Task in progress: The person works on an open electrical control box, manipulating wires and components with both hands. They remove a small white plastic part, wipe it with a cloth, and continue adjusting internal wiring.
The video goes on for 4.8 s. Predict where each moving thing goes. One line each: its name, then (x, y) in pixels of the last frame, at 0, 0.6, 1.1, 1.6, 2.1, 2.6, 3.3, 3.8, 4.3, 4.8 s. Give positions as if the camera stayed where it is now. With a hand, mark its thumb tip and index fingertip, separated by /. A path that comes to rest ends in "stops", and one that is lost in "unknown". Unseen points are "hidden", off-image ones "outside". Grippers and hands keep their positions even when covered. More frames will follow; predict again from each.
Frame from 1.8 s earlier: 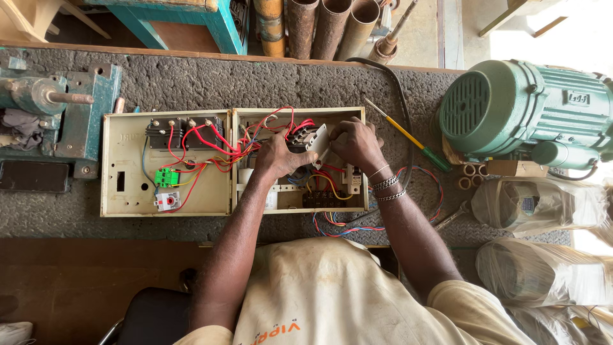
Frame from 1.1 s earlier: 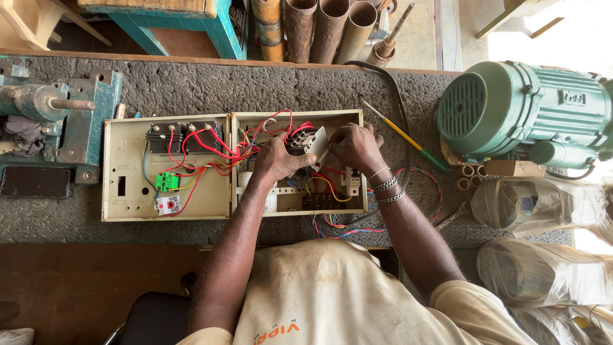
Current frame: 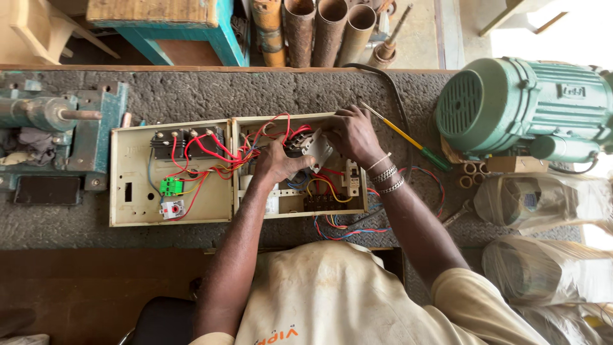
black contactor with metal base plate: (307, 147) (309, 146) (307, 147) (308, 146) (298, 142) stops
right hand: (324, 135)/(323, 129) (327, 137)/(328, 130) (327, 135)/(328, 128) (326, 135)/(328, 129) (309, 160)/(304, 148) stops

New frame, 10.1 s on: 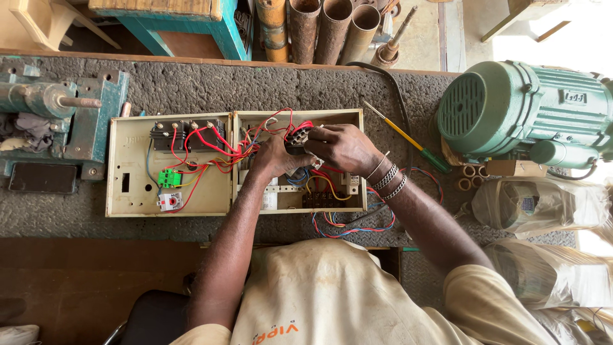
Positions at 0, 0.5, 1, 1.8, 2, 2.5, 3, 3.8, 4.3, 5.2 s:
black contactor with metal base plate: (299, 140) (301, 140) (296, 141) (310, 148) stops
left hand: (316, 166)/(299, 138) (316, 167)/(296, 144) (314, 168)/(293, 142) (312, 159)/(290, 136) (311, 160)/(291, 135) (313, 163)/(287, 132) stops
right hand: (318, 157)/(305, 145) (318, 156)/(314, 149) (312, 160)/(307, 154) (371, 145)/(369, 140) (325, 164)/(326, 161) (314, 170)/(320, 166) (316, 170)/(318, 163) stops

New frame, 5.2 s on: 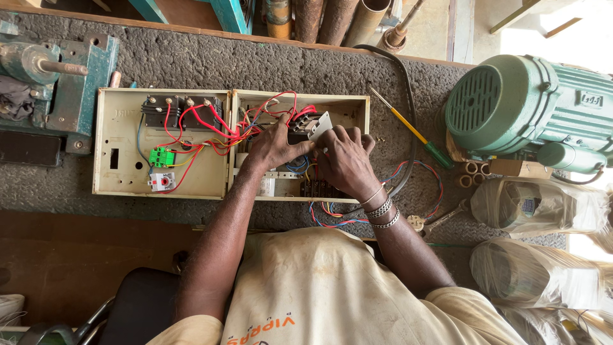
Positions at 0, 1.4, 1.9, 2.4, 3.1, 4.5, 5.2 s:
left hand: (315, 148)/(286, 111) (313, 148)/(288, 113) (313, 149)/(287, 115) (313, 148)/(289, 116) (312, 148)/(289, 117) (313, 139)/(292, 122) (308, 136)/(285, 104)
right hand: (317, 153)/(321, 145) (319, 155)/(322, 141) (319, 153)/(322, 143) (316, 155)/(320, 144) (318, 154)/(322, 148) (321, 177)/(322, 163) (294, 173)/(311, 155)

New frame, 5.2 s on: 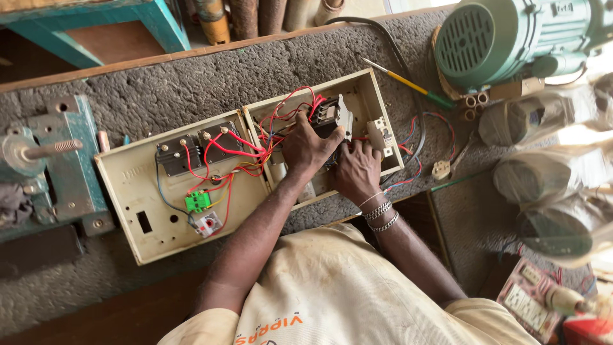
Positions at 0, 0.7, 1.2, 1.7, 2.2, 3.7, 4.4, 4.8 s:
right hand: (337, 169)/(345, 147) (332, 174)/(345, 143) (336, 176)/(348, 138) (335, 174)/(348, 135) (336, 173)/(349, 141) (371, 105)/(369, 101) (353, 124)/(353, 114) (386, 81)/(387, 81)

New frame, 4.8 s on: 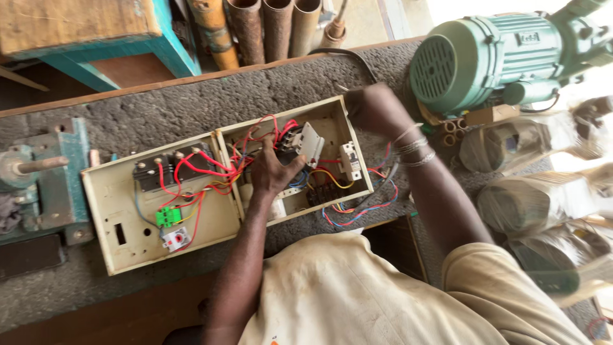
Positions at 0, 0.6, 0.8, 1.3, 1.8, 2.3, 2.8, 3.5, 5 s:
left hand: (304, 159)/(276, 135) (306, 157)/(275, 136) (305, 156)/(271, 132) (314, 151)/(268, 129) stops
right hand: (350, 107)/(350, 107) (322, 118)/(316, 113) (313, 122)/(308, 117) (315, 124)/(314, 118) stops

